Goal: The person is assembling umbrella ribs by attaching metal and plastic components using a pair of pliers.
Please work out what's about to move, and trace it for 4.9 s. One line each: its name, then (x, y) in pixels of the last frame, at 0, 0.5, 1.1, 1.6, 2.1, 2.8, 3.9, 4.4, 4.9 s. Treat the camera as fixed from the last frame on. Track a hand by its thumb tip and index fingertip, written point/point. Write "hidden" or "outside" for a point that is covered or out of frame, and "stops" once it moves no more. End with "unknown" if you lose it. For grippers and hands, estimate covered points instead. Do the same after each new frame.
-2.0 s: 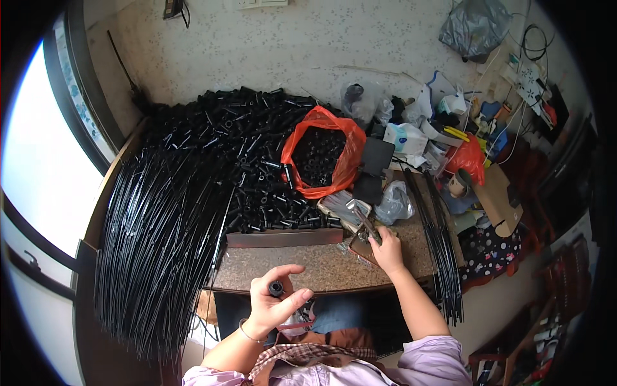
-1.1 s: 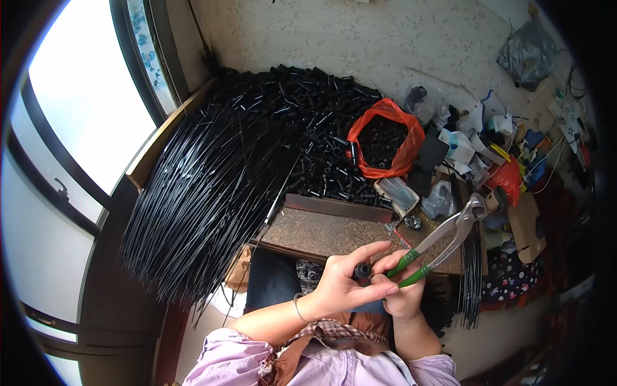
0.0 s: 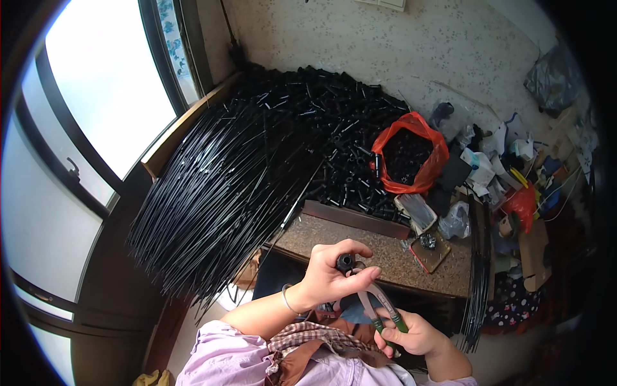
green-handled pliers: (377, 302) (369, 296) (392, 259) stops
assembled umbrella ribs with black runner: (345, 263) (332, 260) (337, 265) (352, 268) hidden hidden hidden hidden hidden
small bundle of black umbrella ribs: hidden hidden hidden hidden hidden hidden (220, 163) (306, 100) (361, 165)
left hand: (376, 273)/(371, 253) (373, 274)/(361, 240) (358, 265)/(360, 246) (294, 233)/(317, 191) (386, 311)/(401, 283) (245, 219)/(243, 215) (238, 166)/(225, 170) (319, 88)/(317, 100) (377, 177)/(370, 172)
right hand: (382, 332)/(369, 315) (365, 319)/(370, 289) (388, 275)/(403, 269) (381, 286)/(399, 262) (482, 280)/(497, 266) (467, 279)/(477, 274) (386, 271)/(388, 257) (389, 270)/(390, 259) (395, 275)/(401, 260)

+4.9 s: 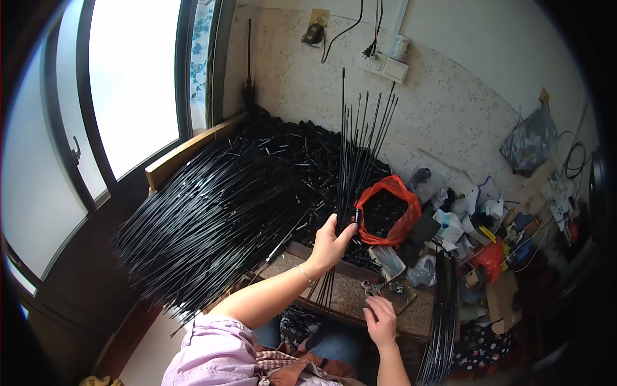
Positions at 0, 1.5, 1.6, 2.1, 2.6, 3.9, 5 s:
small bundle of black umbrella ribs: (344, 214) (372, 270) (376, 270) (374, 261) (373, 252) (373, 259) (353, 285)
left hand: (356, 225)/(351, 221) (276, 259)/(279, 255) (284, 261)/(285, 258) (343, 267)/(346, 278) (374, 255)/(379, 257) (365, 236)/(372, 237) (352, 299)/(357, 295)
right hand: (363, 312)/(370, 299) (367, 292)/(361, 286) (370, 295)/(365, 289) (367, 284)/(361, 284) (368, 282)/(362, 287) (368, 285)/(372, 277) (359, 293)/(334, 290)

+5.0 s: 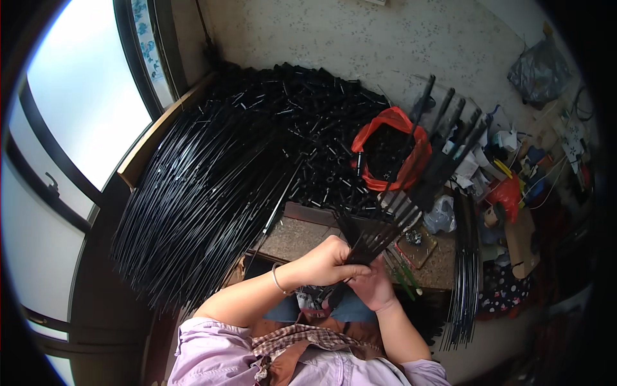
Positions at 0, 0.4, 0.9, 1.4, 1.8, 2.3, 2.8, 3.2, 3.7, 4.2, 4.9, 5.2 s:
small bundle of black umbrella ribs: (366, 249) (343, 269) (340, 263) (340, 261) (338, 262) (338, 258) (339, 257) (340, 242) (345, 235) (342, 243) (342, 247) (340, 250)
short thin metal wire: hidden hidden hidden hidden hidden hidden hidden hidden (396, 202) (385, 252) (386, 258) (382, 261)
left hand: (367, 271)/(372, 264) (341, 284)/(348, 275) (334, 294)/(349, 290) (333, 295)/(340, 290) (338, 293)/(349, 287) (343, 286)/(352, 273) (345, 283)/(350, 272) (363, 285)/(377, 271) (364, 265)/(374, 255) (368, 259)/(374, 251) (371, 268)/(377, 257) (371, 271)/(377, 260)
right hand: (376, 256)/(346, 255) (394, 191)/(377, 191) (379, 221)/(360, 227) (351, 227)/(348, 223) (358, 227)/(356, 223) (343, 284)/(340, 268) (359, 267)/(351, 251) (387, 205)/(388, 196) (400, 208)/(400, 206) (395, 262)/(394, 251) (399, 268)/(395, 257) (394, 269)/(392, 260)

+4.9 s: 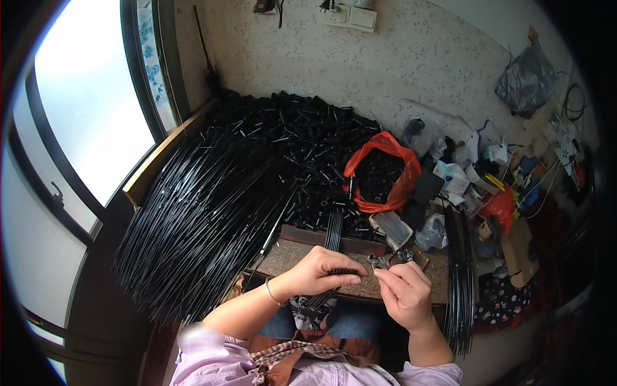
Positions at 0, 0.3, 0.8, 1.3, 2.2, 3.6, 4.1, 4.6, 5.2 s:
small bundle of black umbrella ribs: (331, 263) (329, 266) (325, 267) (327, 267) (321, 289) (318, 296) stops
short thin metal wire: (372, 272) (368, 275) (365, 278) (350, 279) hidden hidden hidden hidden hidden
left hand: (358, 282)/(363, 272) (359, 285)/(364, 275) (360, 290)/(366, 278) (353, 296)/(353, 286) (308, 308)/(331, 283) (315, 312)/(331, 278) stops
right hand: (385, 281)/(380, 271) (380, 283)/(376, 273) (373, 282)/(370, 276) (356, 283)/(354, 277) (349, 247)/(345, 246) (354, 240)/(351, 237) (355, 240)/(351, 237) (353, 242)/(350, 239) (349, 237)/(346, 236)

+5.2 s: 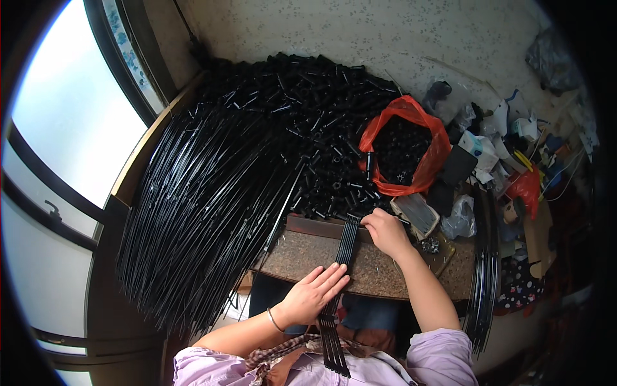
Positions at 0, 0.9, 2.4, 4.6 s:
small bundle of black umbrella ribs: (333, 294) (335, 293) (333, 299) (268, 227)
left hand: (332, 310)/(348, 275) (329, 307)/(349, 276) (327, 317)/(348, 283) (333, 259)/(342, 268)
right hand: (369, 225)/(365, 223) (373, 226)/(370, 223) (374, 229)/(371, 226) (346, 323)/(327, 307)

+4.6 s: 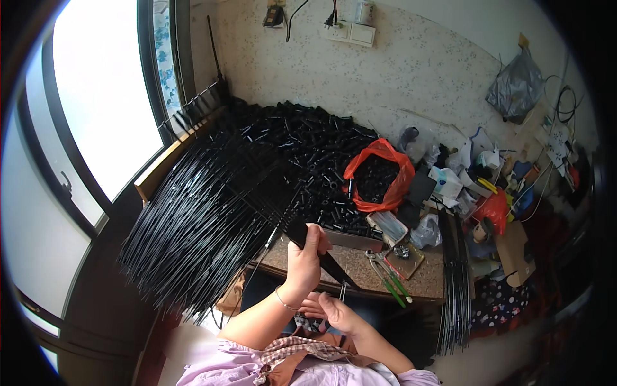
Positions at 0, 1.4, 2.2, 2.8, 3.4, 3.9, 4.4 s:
small bundle of black umbrella ribs: (275, 207) (333, 301) (319, 322) (315, 331) stops
short thin metal wire: hidden hidden (337, 271) (344, 278) (334, 282) (328, 282) (324, 280)
black plastic tubular runner: hidden hidden (311, 202) (307, 260) (302, 272) (290, 250) (291, 277)
left hand: (318, 230)/(324, 242) (295, 168)/(292, 169) (315, 210)/(308, 203) (312, 263)/(307, 255) (316, 282)/(315, 280) (306, 246)/(308, 254) (308, 277)/(308, 275)
right hand: (329, 292)/(313, 289) (348, 269)/(341, 269) (335, 273)/(330, 274) (340, 282)/(338, 281) (330, 286)/(328, 284) stops

